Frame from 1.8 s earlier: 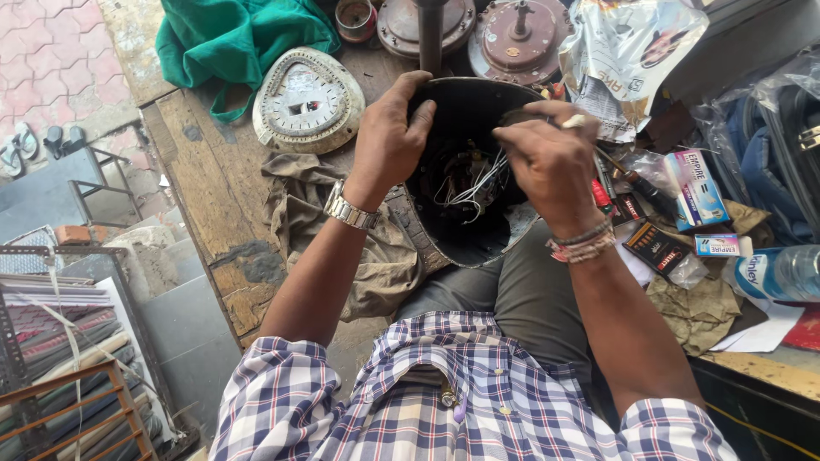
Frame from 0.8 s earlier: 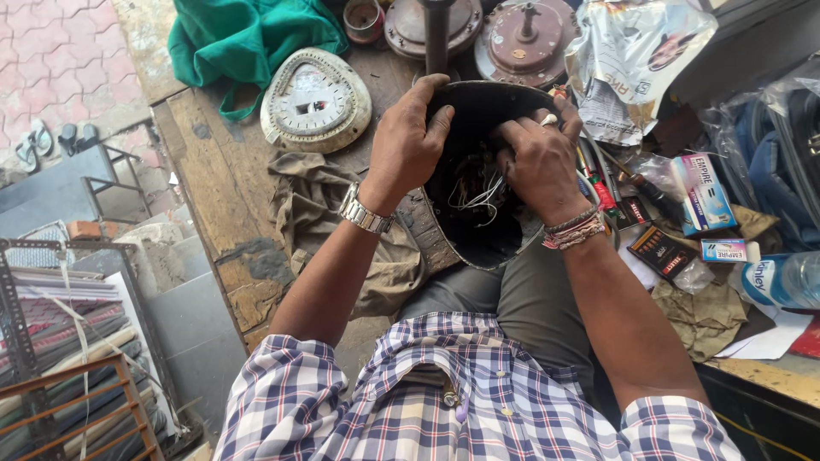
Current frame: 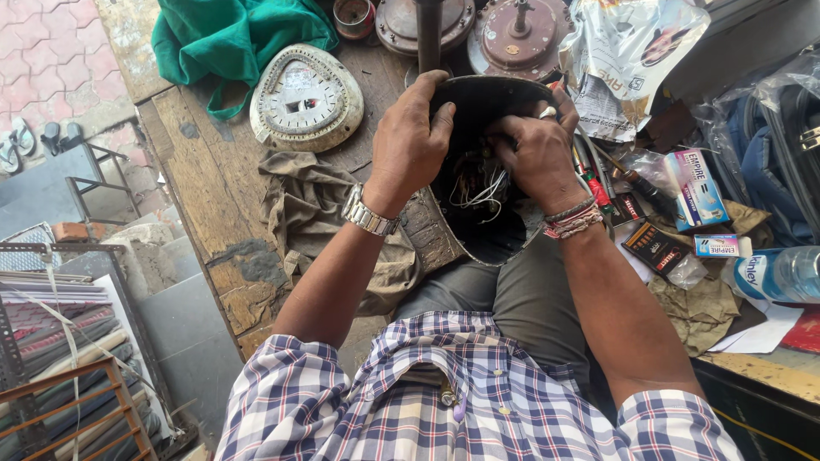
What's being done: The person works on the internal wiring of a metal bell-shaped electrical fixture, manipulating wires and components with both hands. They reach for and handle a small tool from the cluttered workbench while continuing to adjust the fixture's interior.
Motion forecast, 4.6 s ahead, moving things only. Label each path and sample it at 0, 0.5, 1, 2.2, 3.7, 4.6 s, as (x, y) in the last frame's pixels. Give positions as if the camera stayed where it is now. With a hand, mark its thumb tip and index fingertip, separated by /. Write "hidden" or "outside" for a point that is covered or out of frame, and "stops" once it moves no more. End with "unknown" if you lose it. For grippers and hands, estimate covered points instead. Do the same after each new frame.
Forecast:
bell-shaped housing with wiring: (487, 170) (490, 170) (495, 173) (497, 177) (483, 193) (467, 185)
left hand: (452, 106)/(443, 72) (452, 106)/(443, 73) (460, 111)/(449, 75) (465, 118)/(454, 83) (438, 173)/(443, 178) (457, 162)/(469, 165)
right hand: (494, 140)/(488, 131) (484, 139)/(483, 132) (495, 142)/(491, 133) (498, 145)/(490, 140) (499, 167)/(490, 160) (483, 153)/(479, 147)

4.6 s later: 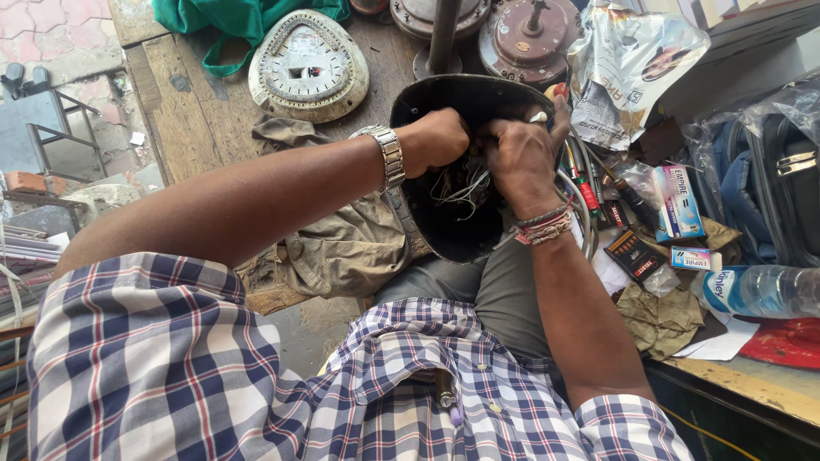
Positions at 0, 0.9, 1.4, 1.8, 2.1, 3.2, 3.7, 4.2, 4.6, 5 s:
bell-shaped housing with wiring: (466, 169) (467, 169) (471, 170) (465, 168) (458, 165) (461, 155) (467, 146) stops
left hand: (460, 145)/(470, 150) (457, 149)/(461, 151) (459, 146)/(465, 147) (450, 146)/(458, 151) (443, 144)/(453, 147) (450, 141)/(457, 135) (458, 141)/(457, 132) (456, 137)/(467, 130) stops
right hand: (487, 139)/(483, 132) (493, 143)/(479, 135) (498, 149)/(484, 139) (501, 143)/(485, 138) (485, 137)/(473, 130) (479, 138)/(478, 119) (487, 136)/(487, 124) (501, 122)/(496, 130) (496, 121)/(490, 126) (490, 126)/(485, 125)

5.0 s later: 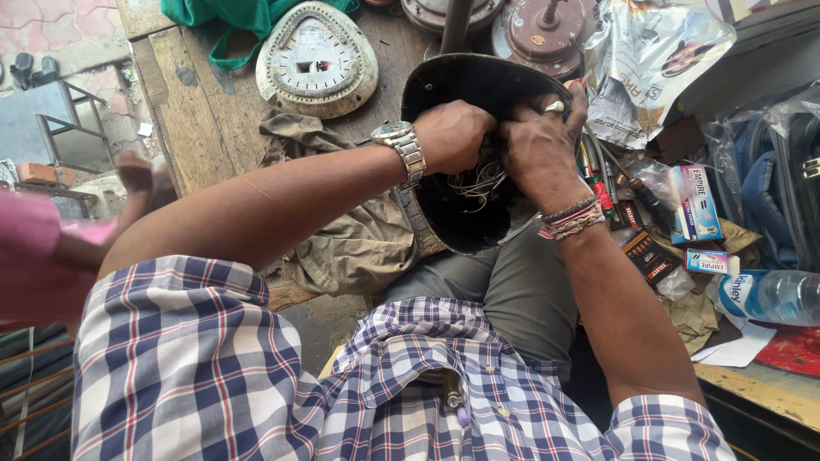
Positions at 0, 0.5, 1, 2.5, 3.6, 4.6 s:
bell-shaped housing with wiring: (482, 154) (484, 156) (477, 159) (459, 147) stops
left hand: (471, 145)/(482, 139) (471, 148)/(481, 141) (472, 150)/(480, 141) (460, 150)/(466, 127) stops
right hand: (508, 135)/(503, 133) (506, 139)/(504, 133) (501, 145)/(500, 140) (494, 129)/(484, 130) (494, 116)/(483, 127) (492, 118)/(480, 125)

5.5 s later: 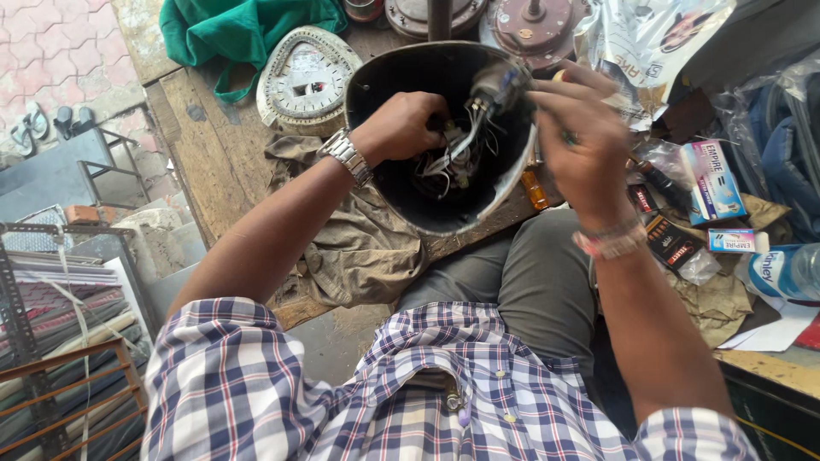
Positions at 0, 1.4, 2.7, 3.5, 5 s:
bell-shaped housing with wiring: (441, 138) (382, 140) (424, 131) (432, 131) (430, 135)
grey power cord: hidden (575, 249) (607, 247) stops
crumpled white printed packet: (651, 49) (651, 49) (641, 44) (635, 11) (669, 64)
left hand: (443, 140)/(447, 113) (327, 118)/(329, 89) (355, 109)/(356, 82) (360, 108)/(359, 83) (362, 111)/(361, 86)
right hand: (541, 112)/(534, 97) (660, 347)/(670, 317) (651, 89)/(667, 78) (587, 78)/(617, 58) (637, 117)/(650, 94)

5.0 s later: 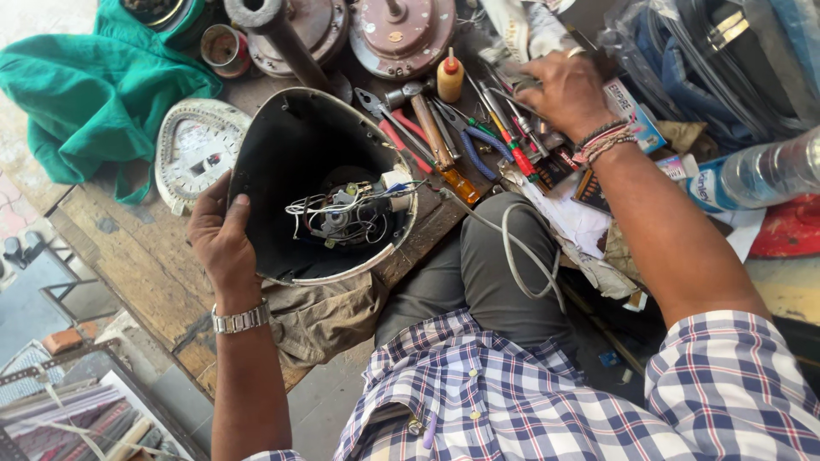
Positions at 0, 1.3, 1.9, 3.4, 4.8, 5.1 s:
large pink and blue Empire box: (633, 115) (610, 106) (630, 123) stops
clear plastic bag: (569, 120) (569, 120) (700, 106) (577, 183) stops
small pink box: hidden (573, 113) (573, 113) (499, 261) (666, 224) (616, 145)
left hand: (241, 196)/(232, 173) (245, 203)/(234, 180) (242, 201)/(231, 179) (341, 276)/(309, 273) (395, 284)/(366, 253) (401, 271)/(402, 252)
right hand: (517, 97)/(521, 72) (597, 135)/(614, 112) (732, 100)/(733, 95) (545, 237)/(547, 234) (613, 239)/(611, 233) (623, 169)/(633, 154)

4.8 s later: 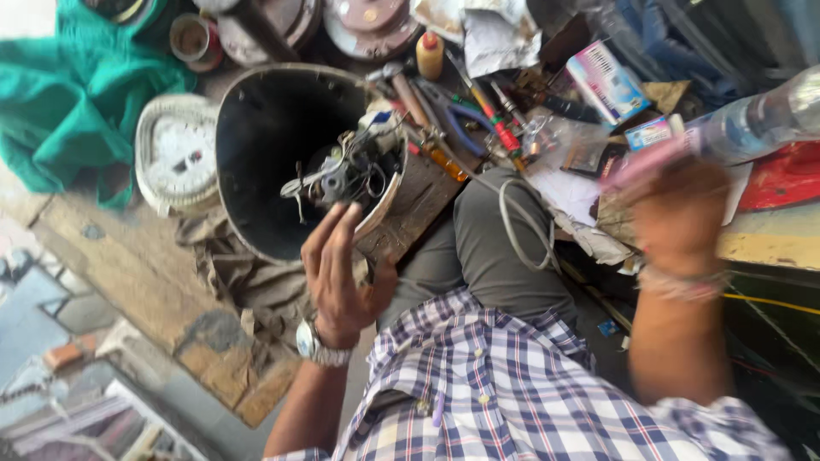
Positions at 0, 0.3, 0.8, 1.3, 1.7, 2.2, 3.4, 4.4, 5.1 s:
bell-shaped housing with wiring: (307, 163) (312, 164) (312, 151) (309, 149) (310, 151) (310, 147) (309, 145) (293, 167) (290, 180)
large pink and blue Empire box: (607, 83) (607, 83) (607, 83) (607, 83) (608, 73) (676, 30) (627, 60) stops
clear plastic bag: (561, 138) (561, 138) (558, 139) (680, 80) (579, 110) (634, 81) (601, 112) (588, 95) (588, 95)
small pink box: (644, 166) (594, 97) (535, 90) stops
left hand: (384, 246)/(352, 214) (390, 235)/(389, 214) (390, 229)/(391, 214) (386, 223)/(384, 211) (385, 226)/(386, 215) (384, 223)/(386, 214) (384, 222)/(386, 210) (358, 247)/(353, 236) (350, 267)/(349, 255)
right hand: (594, 186)/(592, 180) (601, 119)/(610, 104) (593, 147)/(605, 132) (710, 80)/(728, 77) (624, 109)/(649, 86) (682, 76)/(710, 45) (633, 98)/(639, 92) (425, 134)/(418, 79) (434, 151)/(420, 105)

